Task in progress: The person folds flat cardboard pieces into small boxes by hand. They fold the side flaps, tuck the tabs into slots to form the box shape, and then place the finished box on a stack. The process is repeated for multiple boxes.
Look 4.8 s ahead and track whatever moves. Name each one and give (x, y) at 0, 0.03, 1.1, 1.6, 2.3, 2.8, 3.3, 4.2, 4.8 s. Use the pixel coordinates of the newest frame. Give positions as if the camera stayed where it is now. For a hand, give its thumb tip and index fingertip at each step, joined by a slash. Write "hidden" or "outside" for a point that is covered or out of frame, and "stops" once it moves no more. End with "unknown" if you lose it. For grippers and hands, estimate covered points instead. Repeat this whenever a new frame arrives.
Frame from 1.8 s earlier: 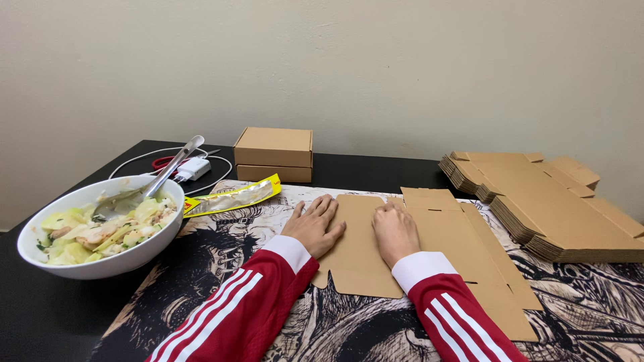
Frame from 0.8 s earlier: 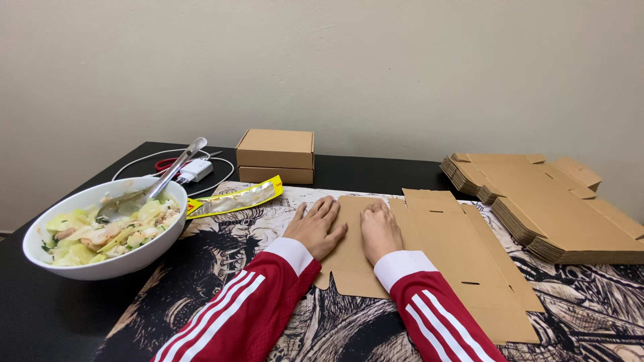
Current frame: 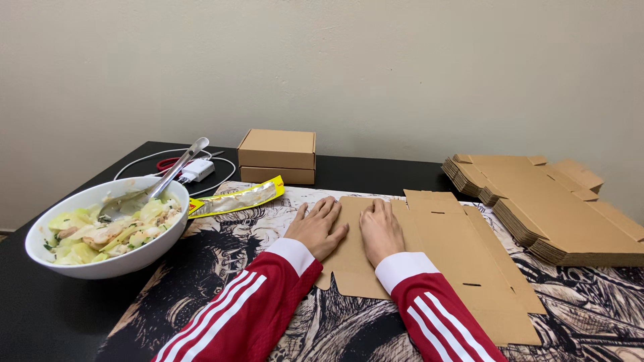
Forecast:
left hand: (348, 225)/(340, 204) (348, 225)/(340, 204) (345, 222)/(341, 204) (336, 219)/(341, 203) (329, 217)/(336, 204) (333, 216)/(335, 214) (333, 216)/(341, 206) (347, 219)/(339, 205) (347, 221)/(344, 206)
right hand: (363, 218)/(371, 217) (363, 218)/(371, 217) (345, 216)/(348, 207) (337, 217)/(342, 204) (332, 221)/(330, 215) (322, 255)/(331, 226) (310, 268)/(334, 224) (334, 274)/(349, 222) (372, 281)/(378, 219)

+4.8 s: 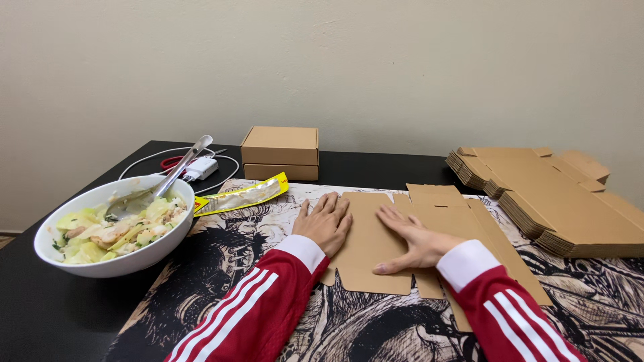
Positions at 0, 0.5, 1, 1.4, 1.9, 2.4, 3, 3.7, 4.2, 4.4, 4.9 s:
flat brown cardboard box blank: (424, 238) (413, 238) (413, 238) (403, 238) (404, 238) (396, 237) stops
left hand: (351, 215)/(347, 200) (359, 222)/(347, 201) (361, 223)/(348, 201) (375, 230)/(356, 204) (389, 240)/(364, 207) (421, 269)/(394, 220) (418, 275)/(394, 219) (419, 274)/(393, 219) (422, 275)/(395, 219) (421, 274)/(393, 220) (420, 295)/(393, 221)
right hand: (377, 274)/(381, 212) (358, 269)/(370, 217) (394, 273)/(396, 214) (385, 275)/(383, 216) (429, 279)/(428, 216) (430, 277)/(427, 214) (488, 278)/(473, 218) (478, 301)/(452, 228) (469, 310)/(448, 230) (475, 309)/(453, 232) (463, 310)/(442, 229)

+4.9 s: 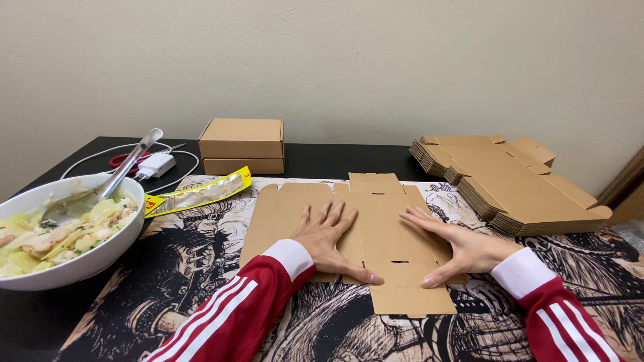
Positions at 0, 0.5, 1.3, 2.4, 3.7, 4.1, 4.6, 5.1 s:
left hand: (381, 282)/(356, 211) (381, 282)/(355, 211) (378, 280)/(356, 212) (376, 280)/(357, 210) (386, 265)/(359, 213) stops
right hand: (423, 294)/(404, 217) (404, 293)/(388, 218) (375, 291)/(366, 219) (434, 285)/(413, 212) (433, 265)/(417, 209) (429, 264)/(409, 212) (429, 251)/(412, 208) (424, 229)/(406, 207)

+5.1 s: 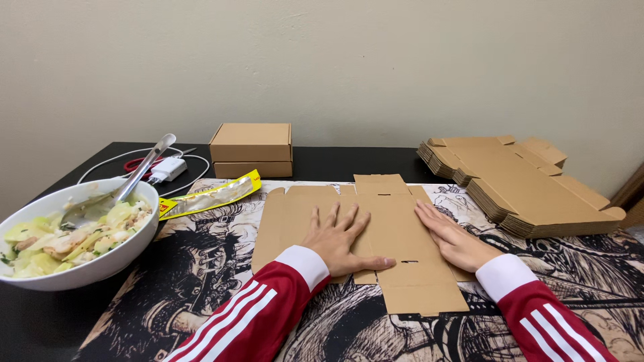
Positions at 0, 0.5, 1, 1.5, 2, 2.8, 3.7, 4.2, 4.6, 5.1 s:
left hand: (393, 265)/(369, 214) (394, 263)/(371, 216) (396, 270)/(375, 222) (394, 269)/(376, 222) (395, 267)/(377, 221) (395, 267)/(377, 221) (383, 275)/(380, 227) (383, 261)/(378, 227) stops
right hand: (433, 231)/(414, 209) (422, 220)/(407, 194) (418, 213)/(421, 204) (403, 202)/(395, 192) (368, 191)/(385, 185) (378, 200)/(416, 200) (372, 194)/(383, 187) (372, 198)/(374, 190) (374, 194)/(373, 191) (386, 187)/(385, 186)

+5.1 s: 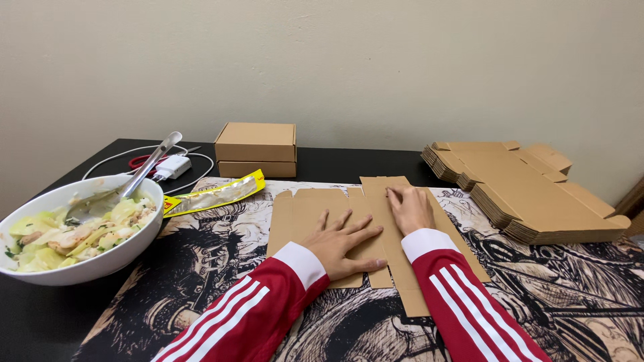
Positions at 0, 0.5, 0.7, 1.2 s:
right hand: (390, 191)/(388, 189) (375, 194)/(386, 187) (367, 202)/(379, 189) (369, 206)/(363, 196)

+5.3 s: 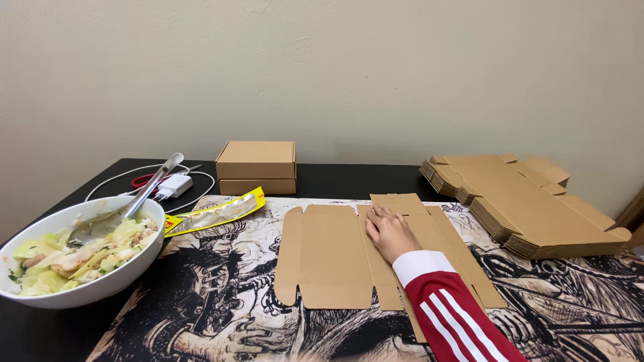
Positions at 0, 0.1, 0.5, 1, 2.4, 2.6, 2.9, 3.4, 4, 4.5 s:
right hand: (366, 220)/(365, 210) (368, 222)/(366, 211) (366, 219)/(367, 216) (356, 224)/(347, 216) (297, 233)/(298, 231) (276, 248)/(285, 245) (290, 232)/(299, 232) (288, 234)/(296, 232) (301, 233)/(301, 226) (284, 287)/(301, 228)

